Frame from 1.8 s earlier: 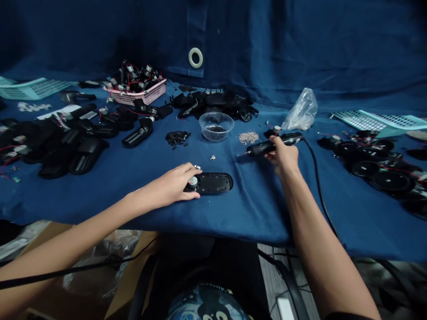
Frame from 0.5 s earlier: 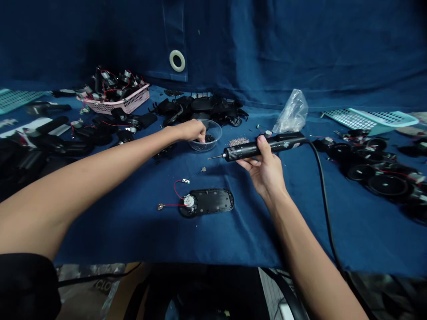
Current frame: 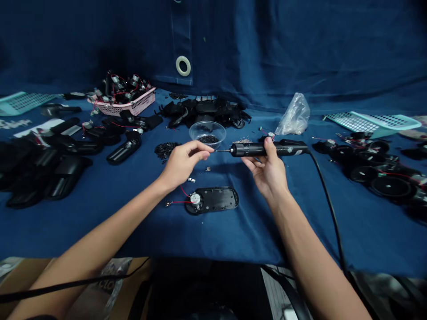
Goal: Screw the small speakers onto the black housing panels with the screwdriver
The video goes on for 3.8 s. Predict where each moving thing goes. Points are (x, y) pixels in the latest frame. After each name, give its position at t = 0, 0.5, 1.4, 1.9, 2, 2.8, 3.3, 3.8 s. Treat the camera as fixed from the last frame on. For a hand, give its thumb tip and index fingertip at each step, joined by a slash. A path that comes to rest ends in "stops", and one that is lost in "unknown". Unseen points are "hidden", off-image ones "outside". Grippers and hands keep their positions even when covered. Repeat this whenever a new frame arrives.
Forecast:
black electric screwdriver: (268, 148) (259, 151) (252, 156) (251, 157) (251, 157) (250, 156) (255, 157) (298, 113)
left hand: (208, 152)/(212, 151) (207, 155)/(210, 154) (206, 158)/(209, 157) (206, 159)/(206, 151) (206, 160)/(206, 153) (203, 158)/(203, 157) (208, 162)/(207, 153) (209, 213)/(210, 188)
right hand: (267, 138)/(256, 144) (258, 141)/(248, 147) (252, 144)/(242, 152) (253, 145)/(242, 152) (252, 145)/(242, 151) (251, 145)/(241, 152) (261, 144)/(247, 152) (281, 110)/(288, 99)

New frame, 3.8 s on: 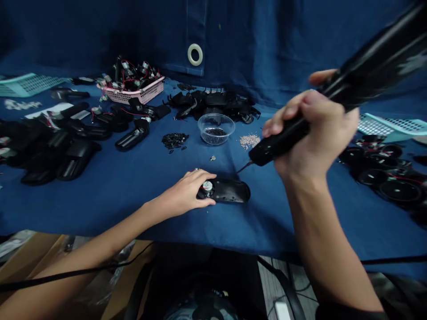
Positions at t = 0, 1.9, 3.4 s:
black electric screwdriver: (327, 100) (252, 118) (290, 100)
right hand: (309, 97)/(317, 84) (213, 146)/(220, 148) (231, 139)/(229, 135)

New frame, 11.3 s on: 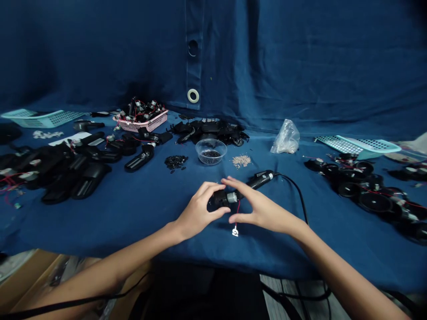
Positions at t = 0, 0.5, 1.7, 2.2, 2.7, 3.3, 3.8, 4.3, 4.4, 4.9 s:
small speaker with wires: (225, 199) (217, 200) (228, 196) (225, 206) (218, 204) (216, 207) (217, 206) (217, 208) (217, 209) (216, 212)
black housing panel: hidden hidden hidden hidden (182, 188) (201, 211) (202, 212) (202, 212) (202, 212) (199, 220)
left hand: (228, 210)/(227, 188) (222, 214)/(221, 193) (213, 137)/(215, 132) (209, 117)/(210, 115) (190, 195)/(187, 175) (202, 225)/(207, 209) (204, 227)/(208, 212) (203, 227)/(208, 212) (203, 226)/(208, 213) (222, 217)/(230, 202)
right hand: (231, 218)/(224, 181) (226, 209)/(221, 199) (228, 221)/(227, 195) (219, 224)/(218, 204) (220, 214)/(219, 202) (220, 215)/(217, 205) (219, 216)/(217, 204) (213, 228)/(213, 199) (212, 230)/(213, 202) (239, 181)/(265, 173)

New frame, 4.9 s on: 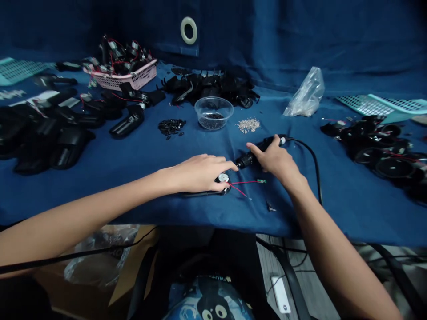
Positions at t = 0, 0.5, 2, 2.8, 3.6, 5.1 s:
black electric screwdriver: (260, 151) (308, 135) (308, 103) (291, 120) (278, 126) (269, 130)
small speaker with wires: (223, 180) (206, 168) (211, 158) stops
black housing panel: (202, 188) (226, 174) (226, 162) stops
left hand: (229, 185)/(238, 169) (220, 164)/(202, 170) (218, 112)/(215, 110) (221, 116)/(216, 116) (228, 122)/(238, 122) (227, 133)/(229, 133)
right hand: (248, 146)/(278, 137) (311, 127)/(307, 133) (321, 92)/(308, 101) (298, 108)/(289, 118) (283, 114)/(275, 124) (273, 119)/(266, 128)

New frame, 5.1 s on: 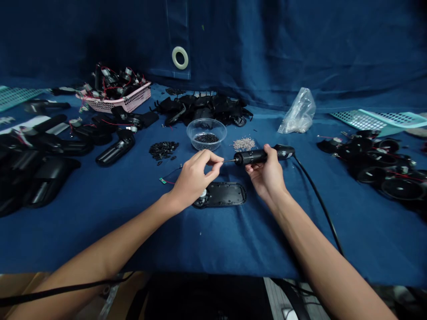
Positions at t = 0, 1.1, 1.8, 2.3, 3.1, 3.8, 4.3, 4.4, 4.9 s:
black electric screwdriver: (264, 156) (261, 157) (258, 158) (260, 158) (284, 113) (258, 121) (225, 123) (224, 123) (229, 122)
left hand: (219, 164)/(221, 164) (221, 165)/(218, 167) (224, 169)/(223, 155) (220, 164)/(219, 165) (215, 209)/(217, 183) (215, 209)/(212, 187) stops
right hand: (266, 144)/(260, 154) (262, 146)/(257, 155) (259, 147)/(253, 157) (263, 146)/(257, 156) (243, 126)/(253, 122) (220, 140)/(232, 134) (188, 150)/(204, 138) (187, 149)/(200, 141) (192, 146)/(202, 146)

